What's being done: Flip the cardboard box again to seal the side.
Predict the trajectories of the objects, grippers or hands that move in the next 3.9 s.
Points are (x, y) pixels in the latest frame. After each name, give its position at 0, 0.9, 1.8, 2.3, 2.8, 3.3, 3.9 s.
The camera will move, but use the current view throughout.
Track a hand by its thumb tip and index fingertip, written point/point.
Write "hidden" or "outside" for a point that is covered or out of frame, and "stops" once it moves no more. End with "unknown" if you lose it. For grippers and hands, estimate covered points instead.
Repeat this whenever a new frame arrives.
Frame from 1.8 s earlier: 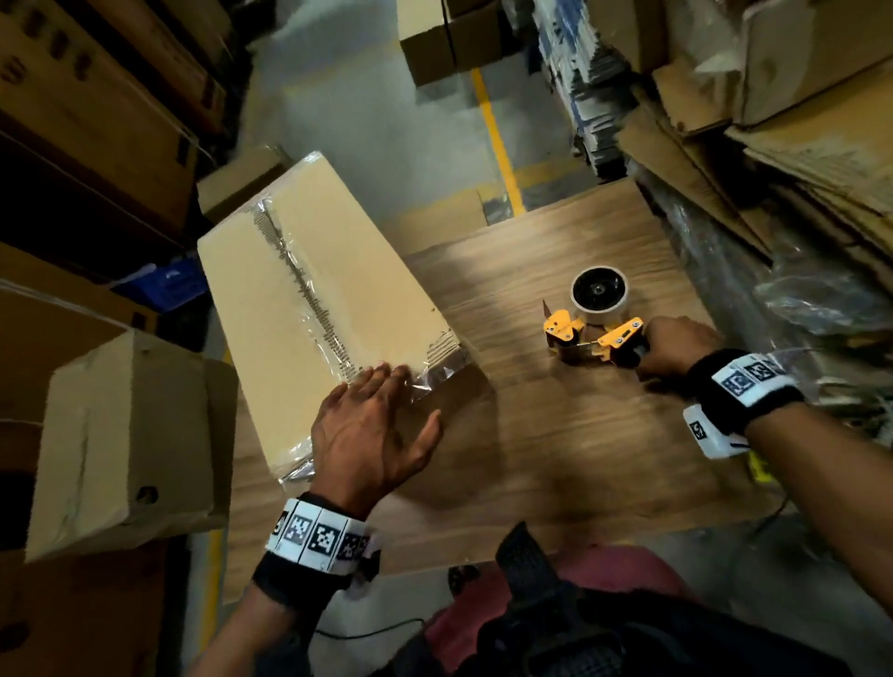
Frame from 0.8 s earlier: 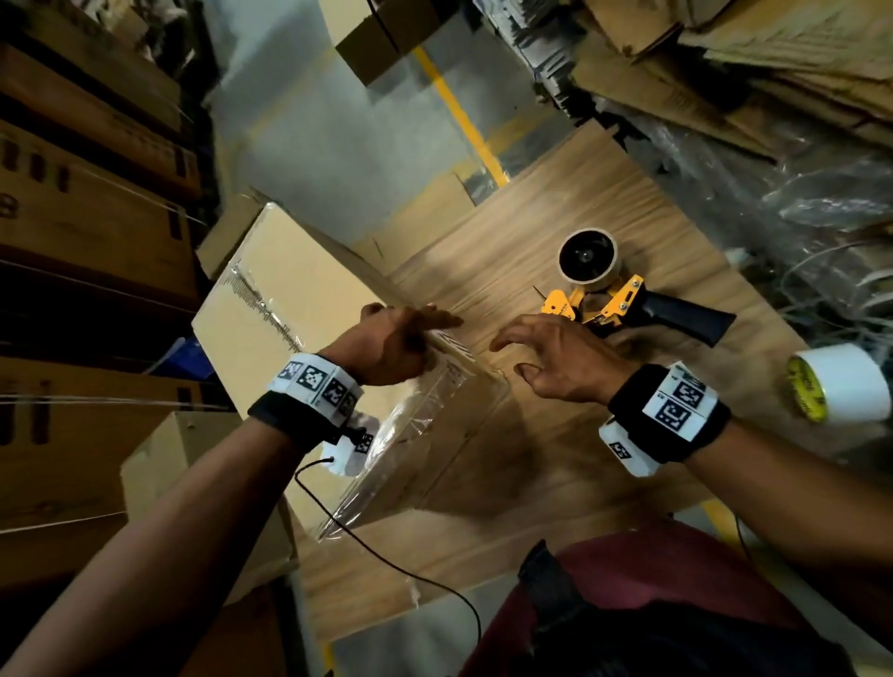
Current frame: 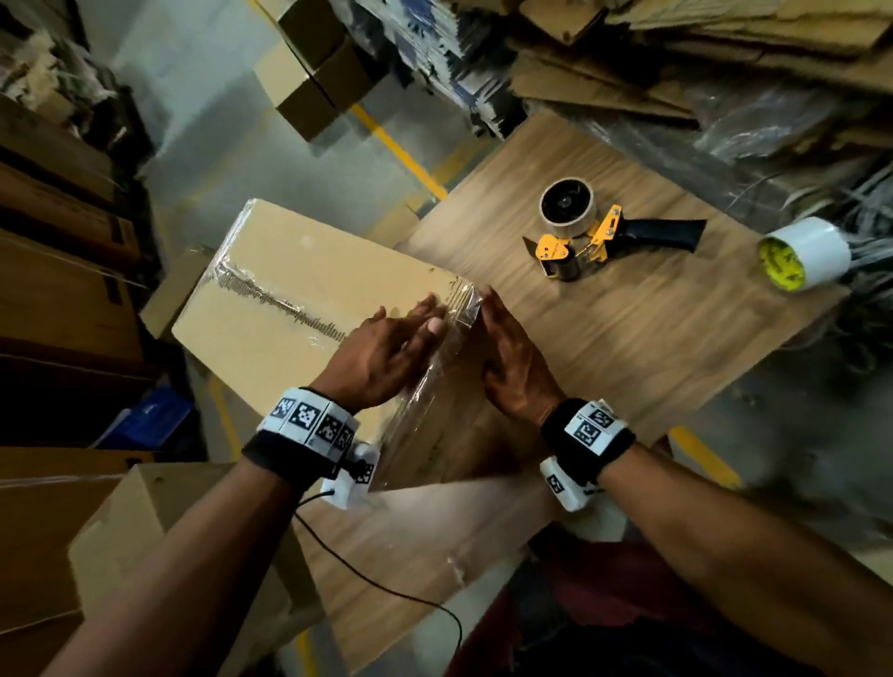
taped cardboard box with torn seam: (356, 339) (356, 339) (350, 334) (323, 356) (312, 357) (294, 365) (293, 374)
left hand: (436, 324)/(447, 309) (435, 340)/(442, 310) (411, 355)/(410, 316) (367, 515)/(370, 425) (355, 528)/(350, 423) (356, 505)/(351, 422) (382, 495)/(346, 425)
right hand: (491, 370)/(487, 298) (469, 286)/(486, 259) (459, 333)/(457, 260) (458, 318)/(428, 280) (422, 382)/(396, 329) (388, 447)/(354, 380) (376, 465)/(347, 417)

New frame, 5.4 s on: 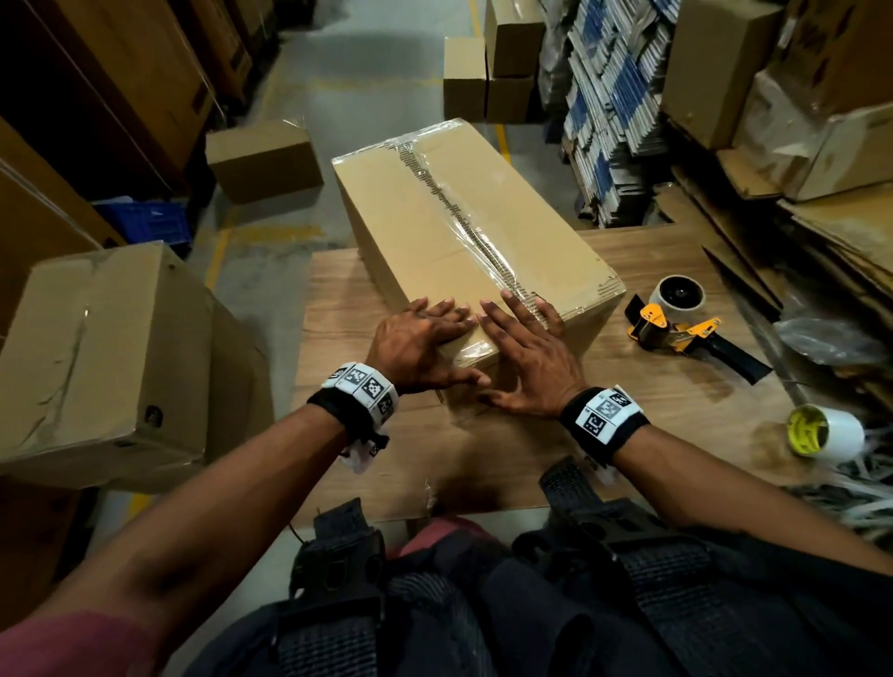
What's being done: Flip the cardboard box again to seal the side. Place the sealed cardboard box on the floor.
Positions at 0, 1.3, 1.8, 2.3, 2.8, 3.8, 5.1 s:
taped cardboard box with torn seam: (474, 251) (475, 232) (498, 244) (391, 208) outside outside hidden
left hand: (482, 381)/(473, 314) (459, 343)/(447, 315) (453, 293)/(448, 302) (338, 298)/(312, 277) outside outside (410, 262)/(408, 248)
right hand: (477, 391)/(484, 311) (521, 327)/(512, 296) (585, 258)/(579, 259) (488, 223)/(481, 199) (88, 193)/(80, 169) outside (536, 242)/(531, 235)

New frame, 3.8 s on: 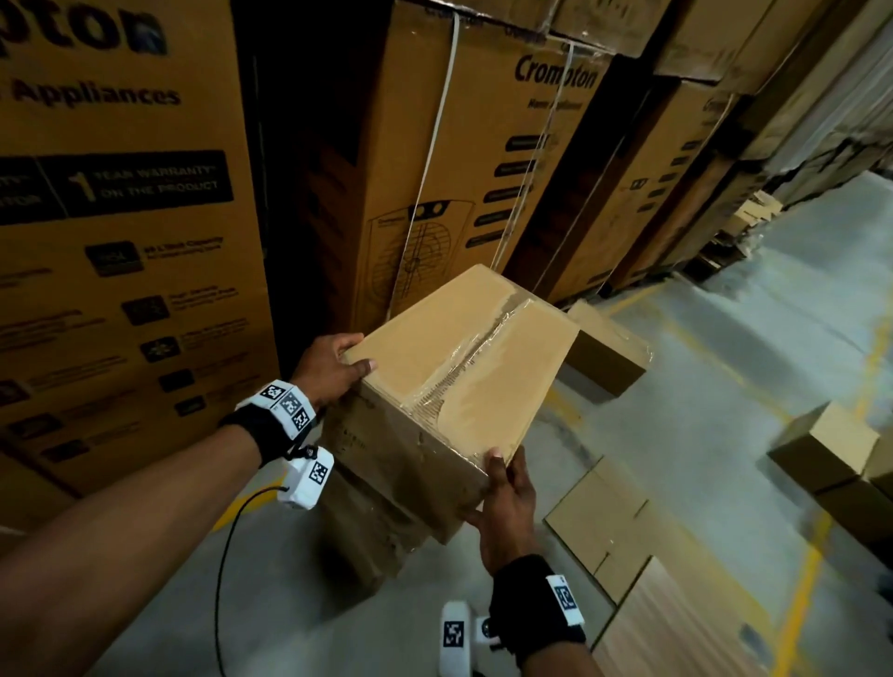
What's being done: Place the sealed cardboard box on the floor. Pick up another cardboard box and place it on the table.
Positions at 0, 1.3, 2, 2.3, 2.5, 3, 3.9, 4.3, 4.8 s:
taped cardboard box with torn seam: (453, 391) hidden hidden hidden hidden hidden (395, 337) stops
left hand: (372, 365)/(358, 338) outside unknown
right hand: (497, 449)/(505, 430) outside unknown

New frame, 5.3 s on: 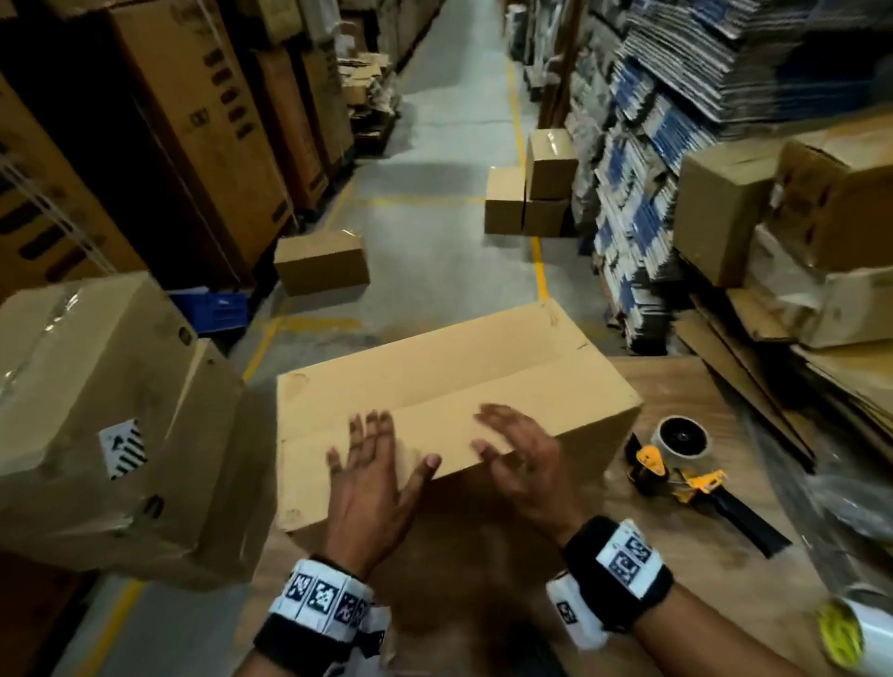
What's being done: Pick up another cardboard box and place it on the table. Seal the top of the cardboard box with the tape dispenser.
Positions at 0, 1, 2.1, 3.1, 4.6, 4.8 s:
orange and black tape dispenser: (688, 470) (692, 445) (511, 373) (407, 359) (434, 398) (434, 409)
long plain cardboard box: (458, 419) (452, 418) (514, 448) stops
left hand: (439, 454)/(393, 409) (572, 426)/(553, 405) (437, 408)/(422, 380) (288, 448)/(286, 438) (286, 456)/(283, 431) (286, 456)/(284, 431)
right hand: (487, 443)/(486, 414) (713, 482)/(722, 478) (539, 444)/(534, 408) (383, 453)/(412, 392) (454, 429)/(458, 376) (450, 437)/(455, 388)

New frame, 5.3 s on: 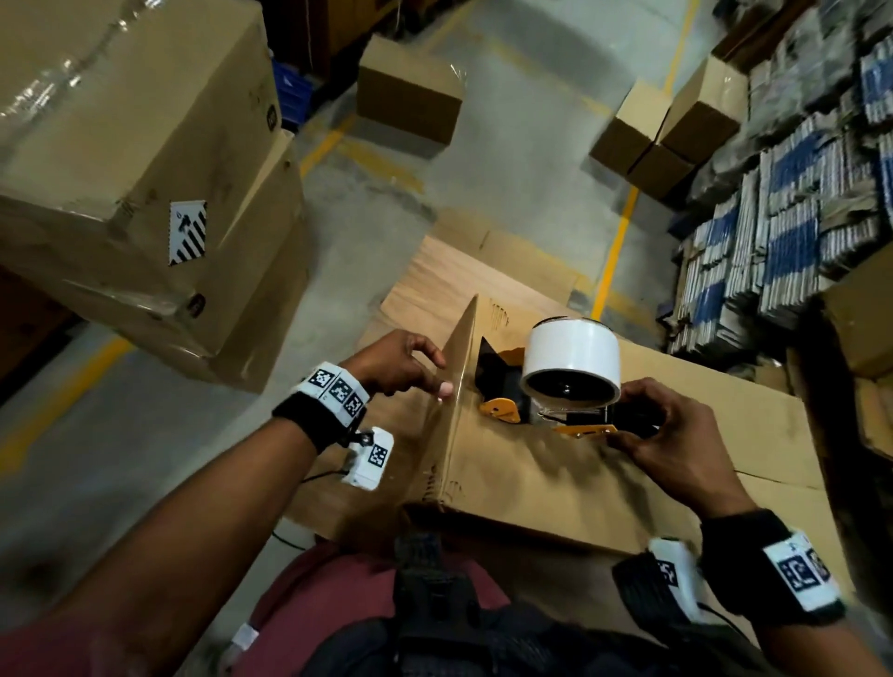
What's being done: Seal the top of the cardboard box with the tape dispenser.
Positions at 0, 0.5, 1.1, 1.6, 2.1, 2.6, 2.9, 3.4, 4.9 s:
orange and black tape dispenser: (565, 388) (577, 384) (571, 386) (658, 401) (687, 433) (672, 420) (637, 408) (633, 402) (712, 442)
long plain cardboard box: (628, 454) (628, 454) (628, 454) (628, 454) (628, 454) (628, 454) (622, 448) (662, 468) (662, 468)
left hand: (453, 392)/(437, 370) (429, 334)/(438, 328) (529, 437)/(492, 344) (541, 469)/(500, 354) (547, 471)/(505, 356) (569, 490)/(519, 385) (526, 462)/(492, 363) (551, 468)/(505, 367) (524, 466)/(501, 371)
right hand: (606, 443)/(612, 408) (609, 438)/(608, 403) (619, 435)/(602, 405) (711, 453)/(711, 436) (748, 481)/(736, 454) (733, 473)/(721, 435) (700, 471)/(700, 432) (691, 462)/(683, 426) (778, 500)/(768, 474)

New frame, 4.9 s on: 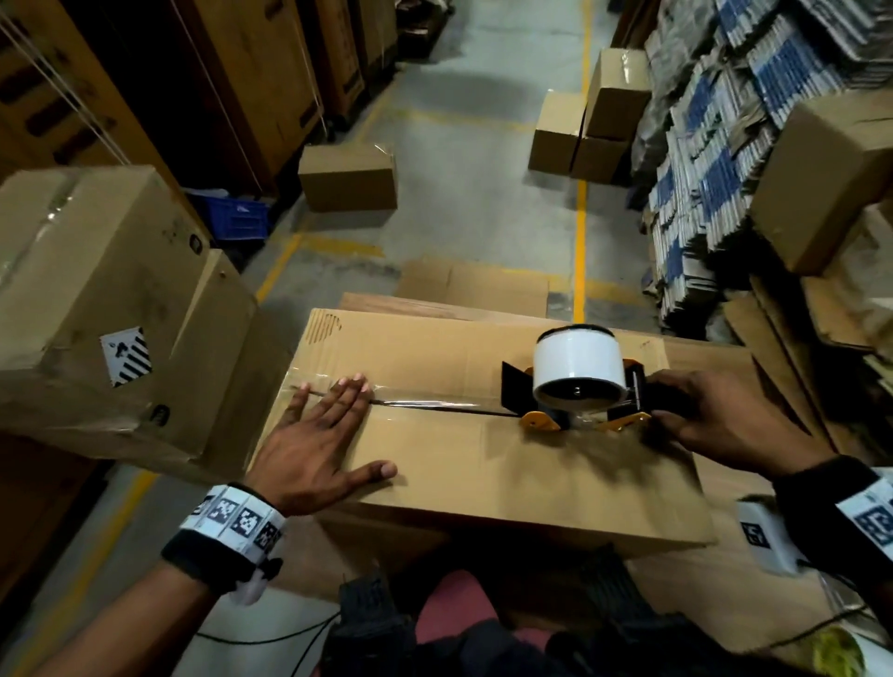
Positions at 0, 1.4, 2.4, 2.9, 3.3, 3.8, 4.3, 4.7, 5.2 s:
orange and black tape dispenser: (579, 387) (538, 393) (664, 444) (674, 449) (671, 449) (693, 450) (729, 488) (736, 481) (704, 495)
long plain cardboard box: (481, 426) (453, 437) (424, 423) stops
left hand: (384, 461)/(366, 384) (479, 486)/(453, 401) (434, 480)/(427, 403) (540, 522)/(508, 423) (592, 547)/(561, 440) (592, 545)/(559, 439) (651, 556)/(610, 438) (640, 527)/(615, 443) (640, 528)/(614, 441)
right hand: (654, 422)/(635, 399) (616, 429)/(600, 403) (713, 502)/(701, 485) (705, 504)/(697, 487) (704, 501)/(702, 484) (750, 504)/(736, 475) (722, 540)/(714, 506) (765, 545)/(744, 517) (736, 554)/(721, 521)

